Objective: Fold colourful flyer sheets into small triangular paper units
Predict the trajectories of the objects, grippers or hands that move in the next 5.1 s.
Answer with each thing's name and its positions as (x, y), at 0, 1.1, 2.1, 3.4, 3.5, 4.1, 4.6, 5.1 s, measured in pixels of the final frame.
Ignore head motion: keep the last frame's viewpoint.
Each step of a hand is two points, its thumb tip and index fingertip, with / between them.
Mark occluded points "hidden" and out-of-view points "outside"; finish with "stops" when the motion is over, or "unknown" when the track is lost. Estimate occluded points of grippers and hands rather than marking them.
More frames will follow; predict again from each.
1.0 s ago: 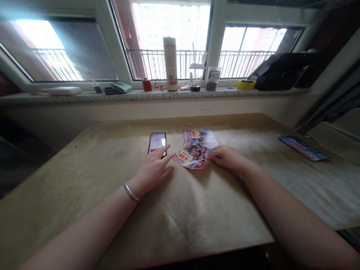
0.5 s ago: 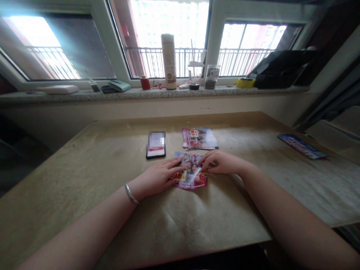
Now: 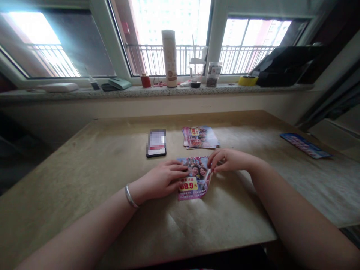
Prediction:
colourful square flyer sheet: (193, 178) (199, 184) (195, 184) stops
left hand: (182, 183)/(191, 177) (178, 183)/(187, 177) (175, 185)/(186, 176) (176, 180)/(183, 179) (177, 180)/(184, 178) (181, 179)/(184, 179) (182, 180)/(183, 180) (190, 189)/(181, 181)
right hand: (213, 173)/(212, 174) (201, 167)/(199, 169) (195, 165)/(194, 166) (194, 167)/(194, 168) (195, 167)/(193, 168) (197, 171)/(194, 172) (198, 183)/(198, 174) (201, 183)/(204, 175)

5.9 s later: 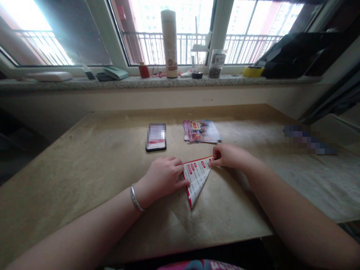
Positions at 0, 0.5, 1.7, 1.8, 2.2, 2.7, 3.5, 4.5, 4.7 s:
left hand: (189, 183)/(181, 175) (189, 183)/(181, 175) (188, 180)/(181, 175) (187, 177)/(181, 175) (183, 171)/(183, 172) stops
right hand: (209, 165)/(216, 160) (211, 161)/(219, 157) (209, 172)/(206, 170) (209, 172)/(206, 171) (206, 171)/(206, 172) (204, 176)/(206, 170) (205, 178)/(207, 167) (200, 190)/(202, 174) (203, 190)/(202, 175)

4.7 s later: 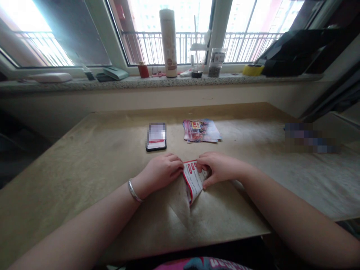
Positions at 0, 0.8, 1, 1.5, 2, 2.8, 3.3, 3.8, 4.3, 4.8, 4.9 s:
colourful square flyer sheet: (193, 178) (187, 153) (188, 153) (187, 155) (185, 156) (185, 157) (184, 157) (183, 155) (186, 155) stops
left hand: (182, 170)/(183, 170) (183, 166)/(189, 164) (184, 168)/(190, 165) (178, 168)/(183, 169) (174, 167)/(174, 170) (161, 169)/(165, 174) (157, 168)/(160, 174) (176, 167)/(182, 166) (175, 169)/(182, 167) (167, 169)/(172, 172) (167, 169)/(171, 172)
right hand: (204, 189)/(202, 174) (193, 162)/(191, 162) (192, 162)/(191, 162) (194, 163)/(192, 164) (193, 162)/(191, 164) (194, 163)/(192, 164) (195, 163)/(192, 164) (192, 165)/(184, 167) (202, 162)/(191, 166) (211, 159)/(204, 166) (213, 159)/(205, 166)

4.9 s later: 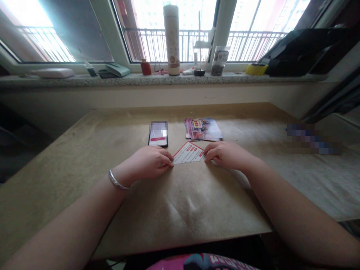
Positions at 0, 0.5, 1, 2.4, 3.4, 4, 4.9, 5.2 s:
colourful square flyer sheet: (188, 154) (189, 154) (190, 154) (188, 161) (187, 167) (187, 168) (185, 155) (185, 154)
left hand: (168, 166)/(172, 169) (164, 168)/(169, 172) (160, 167)/(166, 174) (181, 168)/(185, 165) (174, 171)/(182, 161) (172, 169)/(181, 162) (181, 165)/(179, 159) (181, 163)/(181, 155)
right hand: (214, 158)/(206, 164) (222, 155)/(213, 162) (227, 154)/(216, 160) (199, 155)/(205, 150) (198, 161)/(193, 151) (196, 165)/(190, 154) (190, 171)/(185, 160) (190, 168)/(188, 162)

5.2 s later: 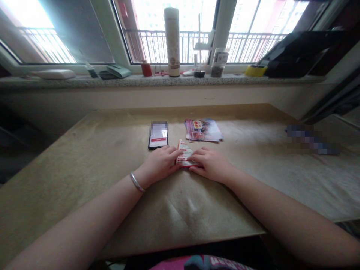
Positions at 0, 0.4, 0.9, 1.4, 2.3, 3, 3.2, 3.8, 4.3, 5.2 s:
colourful square flyer sheet: (186, 155) (188, 155) (191, 154) (196, 151) (197, 155) (194, 157) (194, 156) (190, 151) (190, 152) (194, 166)
left hand: (182, 164)/(182, 156) (178, 163)/(180, 162) (179, 166)/(186, 166) (181, 167)/(187, 166) (180, 166)/(186, 161) (181, 164)/(187, 158) (182, 165)/(182, 161) (175, 160)/(175, 160) (174, 162)/(176, 163) (181, 173)/(193, 166)
right hand: (191, 169)/(189, 163) (195, 162)/(197, 162) (198, 157)/(201, 159) (207, 147)/(203, 139) (213, 148)/(208, 145) (204, 159)/(191, 154) (205, 156)/(194, 151) (212, 165)/(194, 159) (206, 160)/(200, 163) (211, 162)/(209, 165)

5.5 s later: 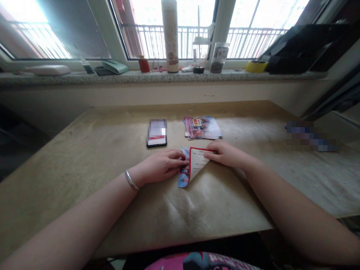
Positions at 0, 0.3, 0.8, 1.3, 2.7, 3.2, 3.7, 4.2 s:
colourful square flyer sheet: (193, 163) (190, 163) (190, 163) (188, 163) (187, 151) (186, 154) stops
left hand: (180, 169)/(190, 165) (178, 165)/(186, 161) (177, 162)/(186, 159) (176, 159)/(186, 158) (183, 153)/(182, 145) (182, 152)/(180, 152) (183, 150)/(183, 152) (185, 149)/(182, 153)
right hand: (204, 155)/(206, 159) (198, 151)/(201, 155) (198, 149)/(199, 153) (197, 147)/(199, 149) (192, 145)/(196, 147) (188, 149)/(192, 149) (185, 152)/(187, 153) (187, 151)/(186, 151)

